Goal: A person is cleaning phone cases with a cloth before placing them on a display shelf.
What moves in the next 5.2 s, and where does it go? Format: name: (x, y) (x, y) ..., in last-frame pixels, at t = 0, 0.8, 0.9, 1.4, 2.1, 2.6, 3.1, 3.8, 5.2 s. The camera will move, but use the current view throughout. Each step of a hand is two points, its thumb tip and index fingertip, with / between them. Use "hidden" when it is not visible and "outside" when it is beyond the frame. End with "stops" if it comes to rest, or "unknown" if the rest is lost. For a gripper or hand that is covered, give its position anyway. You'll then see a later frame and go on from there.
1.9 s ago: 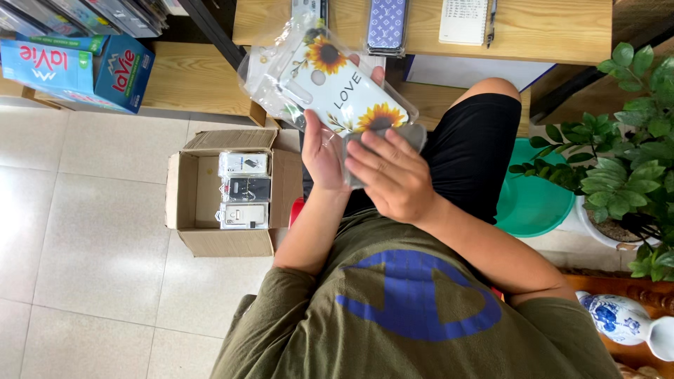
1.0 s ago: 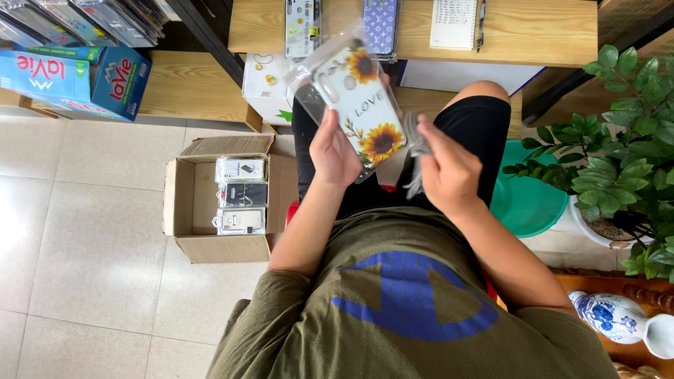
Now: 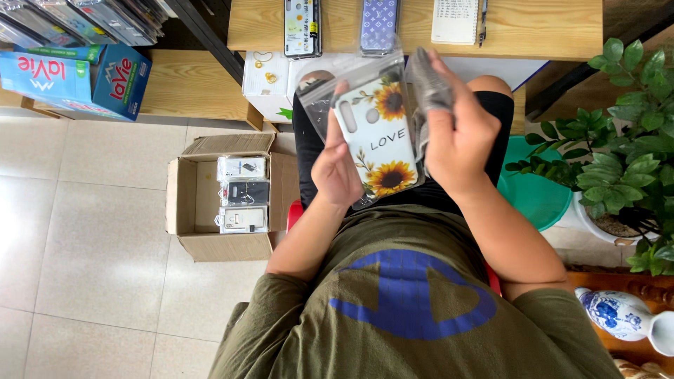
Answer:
sunflower phone case in clear bag: (377, 135) (387, 137) (384, 128) (375, 125) (352, 109) (359, 115) (339, 96) (354, 101) (390, 143)
grey cleaning cloth: (430, 97) (438, 127) (444, 126) (385, 122) (460, 96) (404, 109) (404, 134) (386, 131) (438, 129)
left hand: (348, 149)/(340, 82) (360, 141)/(374, 102) (354, 133)/(368, 100) (346, 123)/(361, 92) (325, 113)/(335, 76) (331, 125)/(347, 87) (305, 109)/(306, 68) (327, 115)/(327, 74) (369, 133)/(375, 99)
right hand: (434, 102)/(432, 73) (432, 113)/(437, 103) (433, 109)/(440, 104) (392, 125)/(377, 110) (460, 87)/(466, 65) (417, 105)/(404, 88) (422, 127)/(399, 115) (391, 135)/(379, 116) (435, 117)/(431, 98)

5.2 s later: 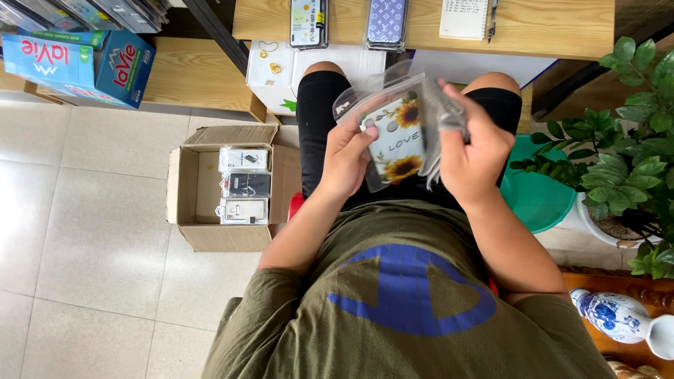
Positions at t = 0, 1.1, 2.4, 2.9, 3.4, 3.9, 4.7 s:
sunflower phone case in clear bag: (396, 139) (409, 136) (387, 157) (389, 166) (385, 158) (384, 160) (374, 138)
grey cleaning cloth: (445, 126) (378, 152) (427, 106) (381, 128) (427, 105) (419, 110) (418, 128)
left hand: (375, 128)/(382, 94) (385, 153)/(394, 140) (370, 129)/(371, 90) (374, 135)/(381, 102) (367, 127)/(364, 88) (369, 126)/(363, 81) (366, 110)/(386, 116)
right hand: (443, 113)/(440, 94) (378, 149)/(360, 140) (433, 108)/(425, 87) (385, 134)/(366, 124) (445, 103)/(435, 84) (430, 102)/(414, 86) (420, 108)/(420, 87)

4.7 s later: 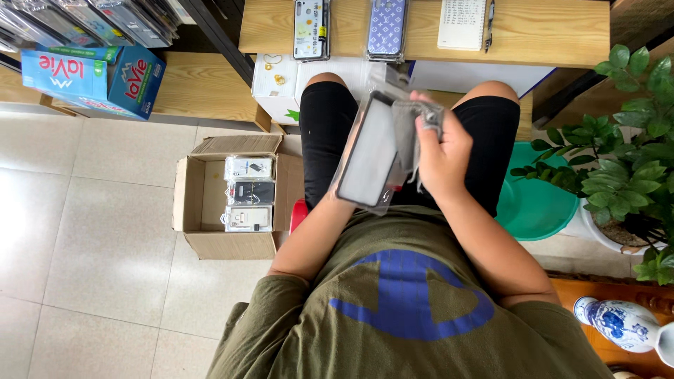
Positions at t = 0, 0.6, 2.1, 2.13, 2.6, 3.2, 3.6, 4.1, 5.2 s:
sunflower phone case in clear bag: (374, 145) (375, 135) (383, 72) (384, 72) (392, 102) (391, 92) (386, 82) (358, 53) (376, 75)
grey cleaning cloth: (416, 135) (466, 107) (380, 81) (380, 80) (379, 59) (402, 13) (382, 70) (371, 120) (373, 98)
left hand: (366, 118)/(385, 124) (363, 152)/(378, 101) (339, 63)/(367, 53) (339, 64)/(370, 51) (365, 127)/(387, 69) (364, 98)/(389, 55) (337, 83)/(376, 67) (325, 48)/(366, 16) (344, 94)/(356, 36)
right hand: (418, 116)/(417, 96) (485, 88)/(479, 84) (359, 104)/(343, 76) (360, 102)/(344, 78) (379, 61)/(378, 49) (415, 4)/outside (359, 107)/(345, 85) (355, 145)/(338, 135) (364, 120)/(353, 91)

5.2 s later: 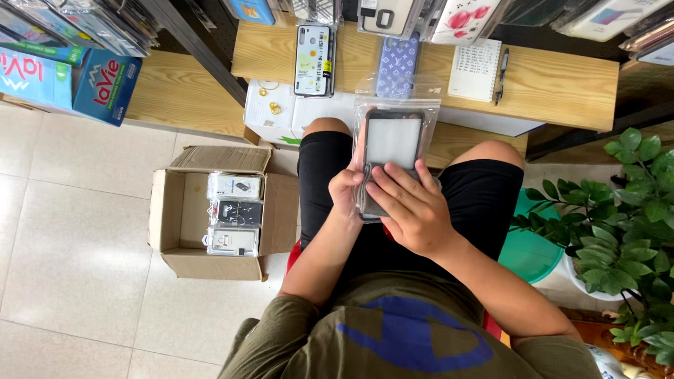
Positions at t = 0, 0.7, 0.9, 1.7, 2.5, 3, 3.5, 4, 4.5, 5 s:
sunflower phone case in clear bag: (392, 156) (402, 174) (396, 170) (390, 165) (383, 147) (380, 152) (369, 150) (399, 165) (396, 174) (411, 183)
grey cleaning cloth: (390, 189) (421, 119) (418, 135) (395, 123) (381, 202) (393, 210) (433, 196) (390, 171) (400, 172) (390, 166)
left hand: (356, 174)/(373, 109) (374, 192)/(397, 119) (360, 190)/(389, 113) (358, 172)/(377, 122) (340, 155)/(388, 125) (351, 175)/(393, 127) (345, 180)/(354, 109) (352, 201)/(358, 123) (366, 194)/(366, 131) (399, 192)/(404, 147)
right hand: (378, 212)/(367, 179) (422, 138)/(415, 110) (422, 148)/(417, 126) (397, 144)/(399, 115) (364, 225)/(341, 219) (374, 232)/(355, 225) (438, 199)/(422, 184) (400, 181)/(371, 162) (405, 186)/(379, 174) (388, 177)/(376, 161)

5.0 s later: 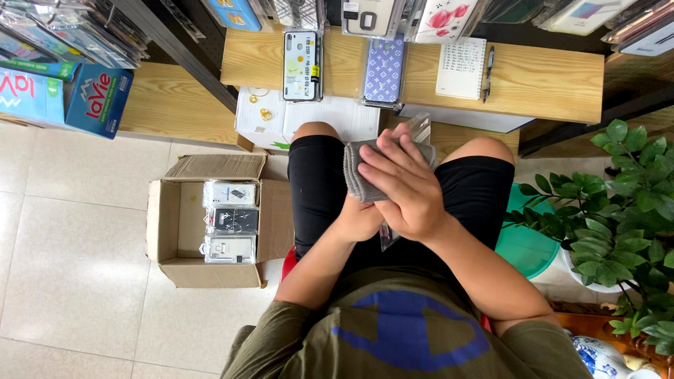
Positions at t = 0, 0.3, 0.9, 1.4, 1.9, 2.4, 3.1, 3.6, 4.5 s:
sunflower phone case in clear bag: (400, 184) (393, 193) (390, 197) (388, 197) (390, 199) (391, 200) (386, 199) (386, 208) (383, 196)
grey cleaning cloth: (377, 168) (390, 144) (400, 153) (411, 133) (362, 186) (384, 157) (397, 144) (394, 144) (389, 140)
left hand: (389, 193)/(392, 149) (388, 199)/(383, 140) (382, 198)/(380, 127) (375, 204)/(379, 131) (385, 208)/(378, 148) (378, 195)/(379, 124) (376, 192)/(386, 124) (376, 204)/(384, 133) (357, 179)/(378, 122)
right hand: (375, 179)/(363, 164) (398, 155)/(384, 139) (426, 159)/(424, 131) (416, 148)/(405, 124) (377, 199)/(359, 178) (411, 158)/(402, 137) (409, 152)/(402, 135) (413, 148)/(394, 139) (411, 145)/(393, 136)

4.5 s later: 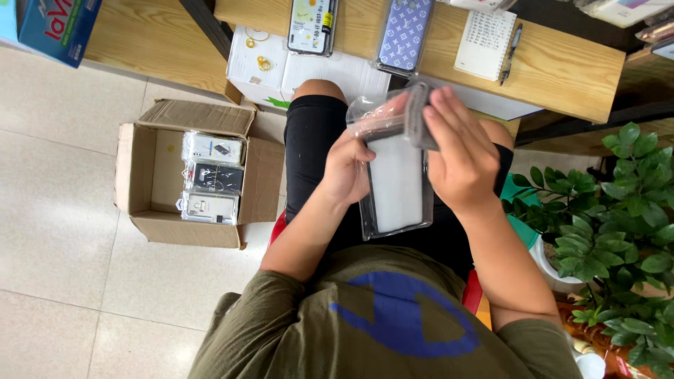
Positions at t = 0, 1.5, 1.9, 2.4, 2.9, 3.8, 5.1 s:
sunflower phone case in clear bag: (396, 176) (391, 179) (381, 161) (360, 133) (405, 109) (377, 134) (392, 157)
grey cleaning cloth: (419, 116) (403, 161) (388, 208) (403, 222) (412, 178) (441, 195) (399, 124)
left hand: (371, 154)/(403, 93) (352, 108)/(400, 108) (344, 104)/(374, 69) (303, 88)/(311, 48) (347, 113)/(318, 69) (317, 131)/(385, 75) (345, 142)/(408, 117)
right hand: (444, 126)/(425, 112) (376, 182)/(355, 169) (366, 230)/(348, 226) (409, 220)/(394, 207) (422, 187)/(420, 168) (463, 185)/(467, 169) (410, 151)/(389, 118)

